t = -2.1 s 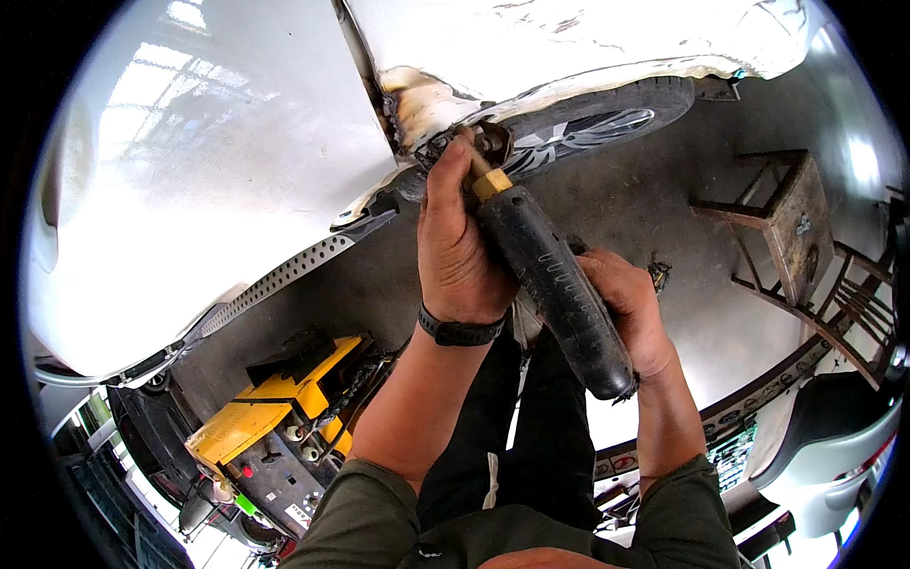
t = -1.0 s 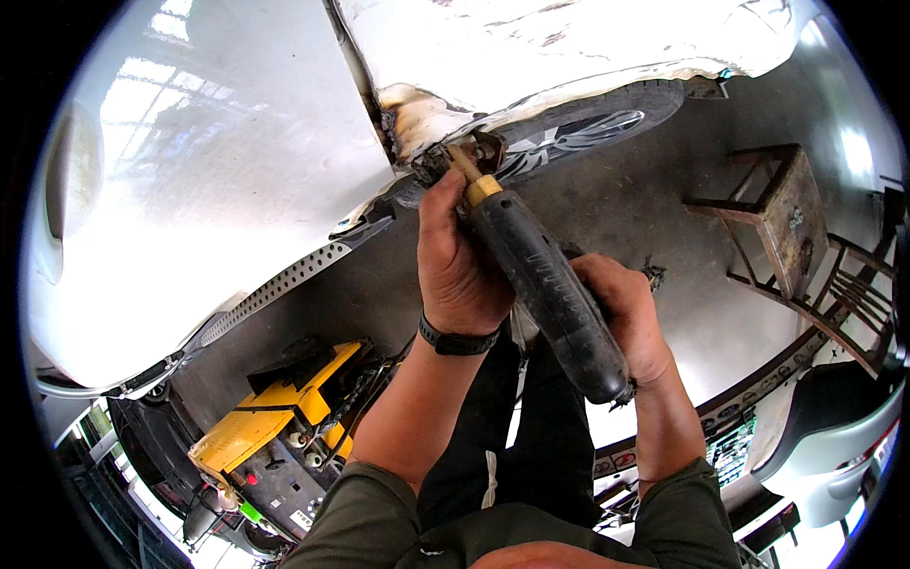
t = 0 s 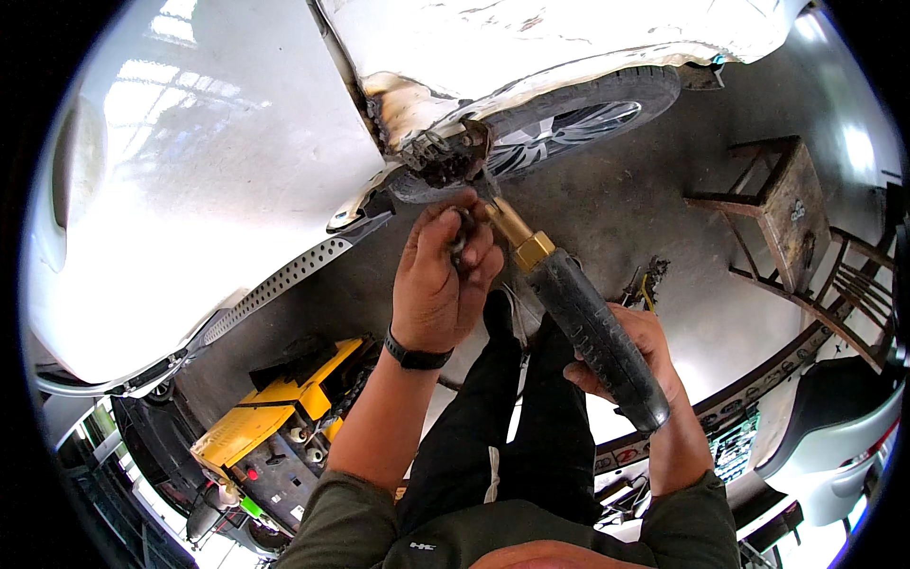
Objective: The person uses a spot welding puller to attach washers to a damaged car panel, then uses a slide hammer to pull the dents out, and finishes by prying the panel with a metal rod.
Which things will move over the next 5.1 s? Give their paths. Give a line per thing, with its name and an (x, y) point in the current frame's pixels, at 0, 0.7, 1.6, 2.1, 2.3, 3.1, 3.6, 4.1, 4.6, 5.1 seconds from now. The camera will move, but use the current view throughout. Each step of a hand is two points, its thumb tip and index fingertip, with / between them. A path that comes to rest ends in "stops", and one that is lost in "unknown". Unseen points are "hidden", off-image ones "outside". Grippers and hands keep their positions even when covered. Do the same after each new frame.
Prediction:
black spot welding gun with brass tip: (583, 320) (580, 312) (558, 286) (560, 274) (560, 263) (550, 260) (539, 268) (532, 275) (567, 331) (574, 329)
handful of metal washers: (461, 239) (468, 223) hidden hidden (464, 206) hidden hidden (470, 286) (464, 266) (465, 231)
metal washer: hidden (461, 196) (456, 168) (454, 151) (446, 141) (451, 134) (449, 134) (440, 134) (446, 132) hidden
left hand: (442, 216)/(468, 195) (442, 185)/(469, 184) (444, 158)/(479, 160) (435, 167)/(479, 151) (445, 168)/(467, 175) (434, 165)/(475, 146) (431, 171)/(470, 150) (465, 272)/(476, 246) (456, 247)/(483, 223) (448, 198)/(491, 192)
right hand: (571, 379)/(576, 344) (567, 379)/(565, 342) (568, 332)/(564, 285) (569, 326)/(558, 276) (560, 323)/(550, 274) (557, 312)/(550, 265) (554, 306)/(551, 263) (548, 318)/(543, 267) (557, 371)/(567, 347) (557, 382)/(567, 360)

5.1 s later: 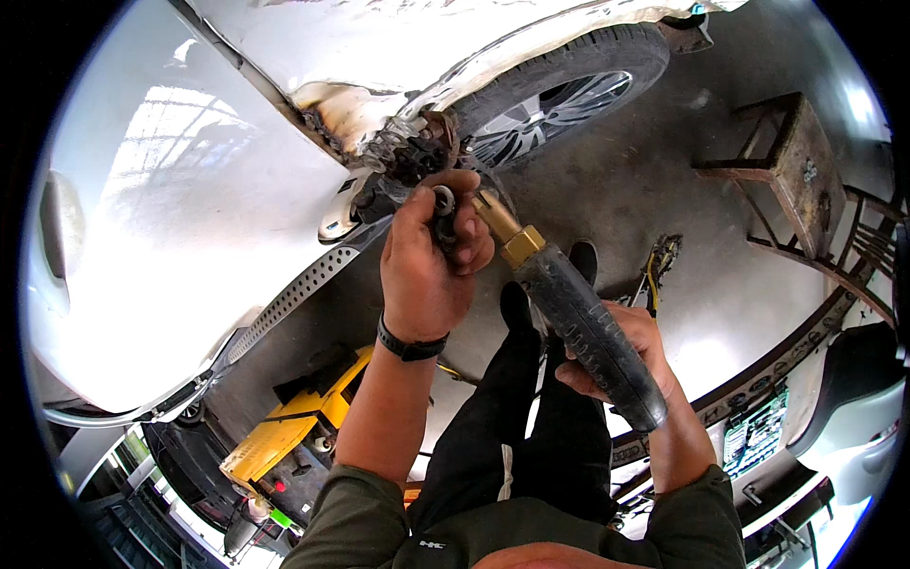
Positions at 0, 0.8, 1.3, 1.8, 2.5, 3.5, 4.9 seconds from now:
black spot welding gun with brass tip: (577, 320) (588, 320) (577, 315) (572, 303) (553, 272) (550, 260) (547, 234)
handful of metal washers: (445, 228) (461, 238) hidden hidden hidden hidden hidden
metal washer: (444, 199) (452, 202) (467, 194) (458, 174) (433, 145) (421, 136) (408, 114)
left hand: (424, 195)/(467, 183) (428, 201)/(474, 184) (438, 178)/(498, 177) (430, 168)/(464, 172) (407, 163)/(442, 137) (422, 176)/(446, 159) (420, 162)/(432, 119)
right hand: (564, 378)/(572, 354) (571, 391)/(573, 361) (572, 377)/(573, 345) (593, 347)/(579, 294) (594, 297)/(574, 251) (594, 270)/(577, 233) (567, 271)/(553, 224)

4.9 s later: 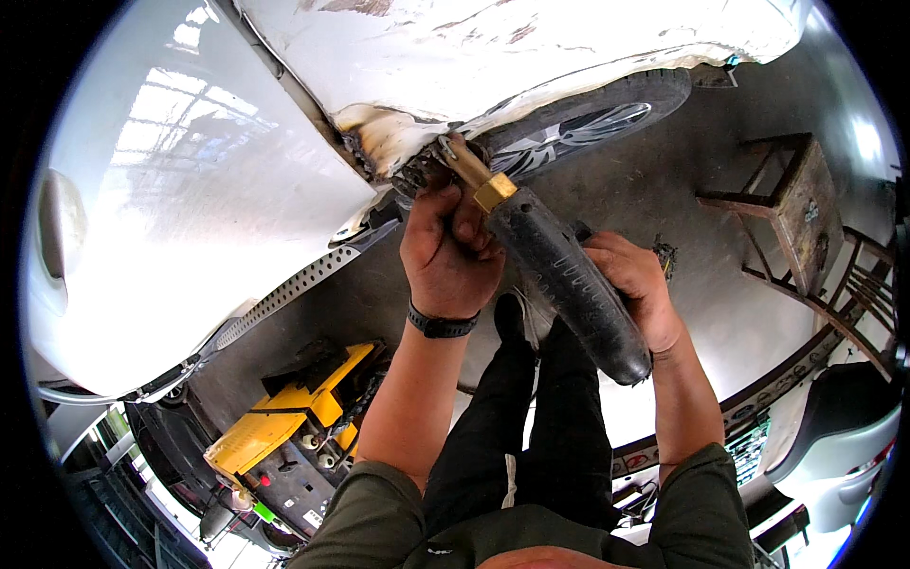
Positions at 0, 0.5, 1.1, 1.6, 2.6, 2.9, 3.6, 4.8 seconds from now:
black spot welding gun with brass tip: (560, 270) (559, 271) (555, 270) (556, 263) (571, 359) (548, 372) (519, 365) (478, 307)
handful of metal washers: hidden hidden hidden hidden (426, 304) (413, 292) (408, 293) hidden
metal washer: hidden hidden hidden hidden hidden (418, 251) (414, 256) (396, 178)
left hand: (443, 186)/(458, 142) (442, 188)/(446, 193) (423, 194)/(442, 166) (433, 238)/(454, 192) (413, 276)/(427, 255) (397, 260)/(406, 248) (391, 262)/(405, 256) (374, 200)/(421, 188)
right hand: (576, 307)/(567, 261) (575, 306)/(567, 266) (572, 305)/(564, 260) (571, 296)/(564, 248) (559, 405)/(559, 374) (527, 421)/(535, 399) (503, 423)/(506, 398) (480, 347)/(479, 305)

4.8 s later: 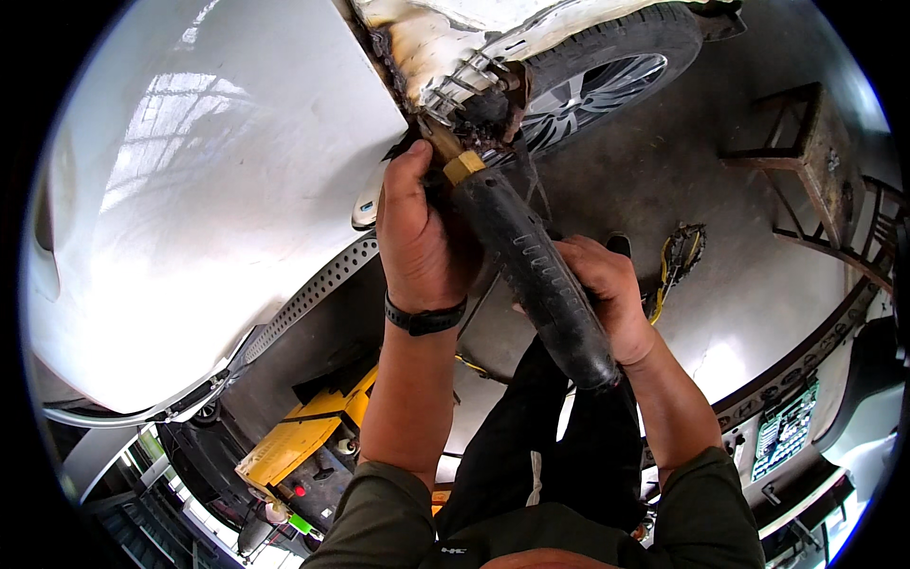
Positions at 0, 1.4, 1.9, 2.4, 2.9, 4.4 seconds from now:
black spot welding gun with brass tip: (529, 263) (528, 261) (525, 260) (569, 343) (607, 342) (629, 336)
handful of metal washers: hidden hidden hidden hidden (509, 292) (526, 239)
left hand: (404, 140)/(455, 124) (400, 140)/(451, 128) (404, 166)/(445, 144) (482, 288)/(494, 270) (508, 264)/(519, 253) (504, 201)/(512, 182)
right hand: (534, 310)/(530, 259) (537, 312)/(535, 254) (537, 300)/(534, 251) (581, 370)/(577, 342) (608, 371)/(612, 343) (626, 367)/(632, 339)

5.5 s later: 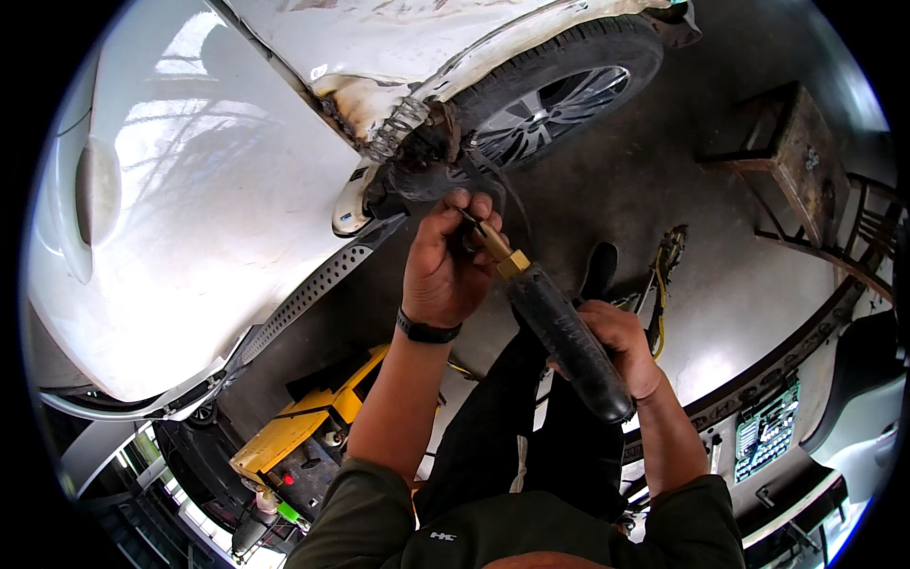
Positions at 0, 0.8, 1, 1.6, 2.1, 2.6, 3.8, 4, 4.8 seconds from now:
black spot welding gun with brass tip: (560, 327) (558, 323) (560, 314) (570, 300) (578, 287) (582, 223) (576, 174) (568, 179) (562, 192)
handful of metal washers: (466, 242) hidden hidden hidden hidden (469, 191) (452, 193) stops
metal washer: (468, 216) (474, 207) (467, 198) (478, 182) (497, 167) (440, 108) (418, 90) stops
left hand: (451, 208)/(457, 202) (461, 197)/(482, 201) (459, 186)/(484, 197) (462, 173)/(482, 177) (473, 153)/(513, 167) (435, 150)/(464, 108) (423, 154)/(461, 108) (423, 147)/(458, 114) (434, 149)/(444, 164)
right hand: (558, 364)/(559, 326) (571, 355)/(564, 316) (575, 345)/(567, 305) (582, 337)/(574, 300) (591, 327)/(585, 286) (594, 286)/(581, 241) (601, 231)/(577, 177) (595, 229)/(573, 177) (593, 225)/(570, 175)

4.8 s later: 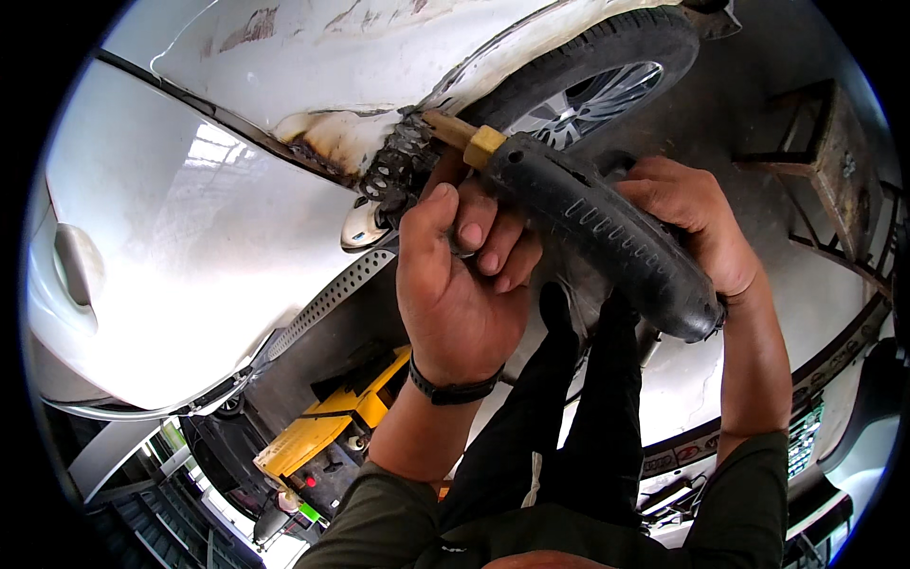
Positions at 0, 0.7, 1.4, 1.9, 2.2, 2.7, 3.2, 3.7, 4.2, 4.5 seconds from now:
black spot welding gun with brass tip: (594, 225) (585, 232) (580, 242) (579, 247) (580, 241) (573, 250) (618, 289) (612, 337) (618, 347) (622, 343)
handful of metal washers: (461, 246) (458, 246) (454, 245) hidden hidden hidden (474, 275) (475, 274) (511, 273) hidden
left hand: (438, 185)/(451, 205) (430, 186)/(460, 200) (425, 192)/(467, 168) (420, 172)/(447, 230) (432, 173)/(450, 216) (419, 187)/(449, 228) (456, 255)/(472, 222) (455, 243)/(482, 228) (478, 222)/(509, 205) (484, 219)/(517, 227)
right hand: (628, 264)/(605, 204) (618, 273)/(598, 220) (621, 273)/(604, 218) (617, 279)/(598, 230) (616, 272)/(597, 221) (613, 285)/(604, 230) (639, 321)/(634, 295) (619, 370)/(617, 342) (619, 400)/(613, 372) (613, 400)/(611, 366)

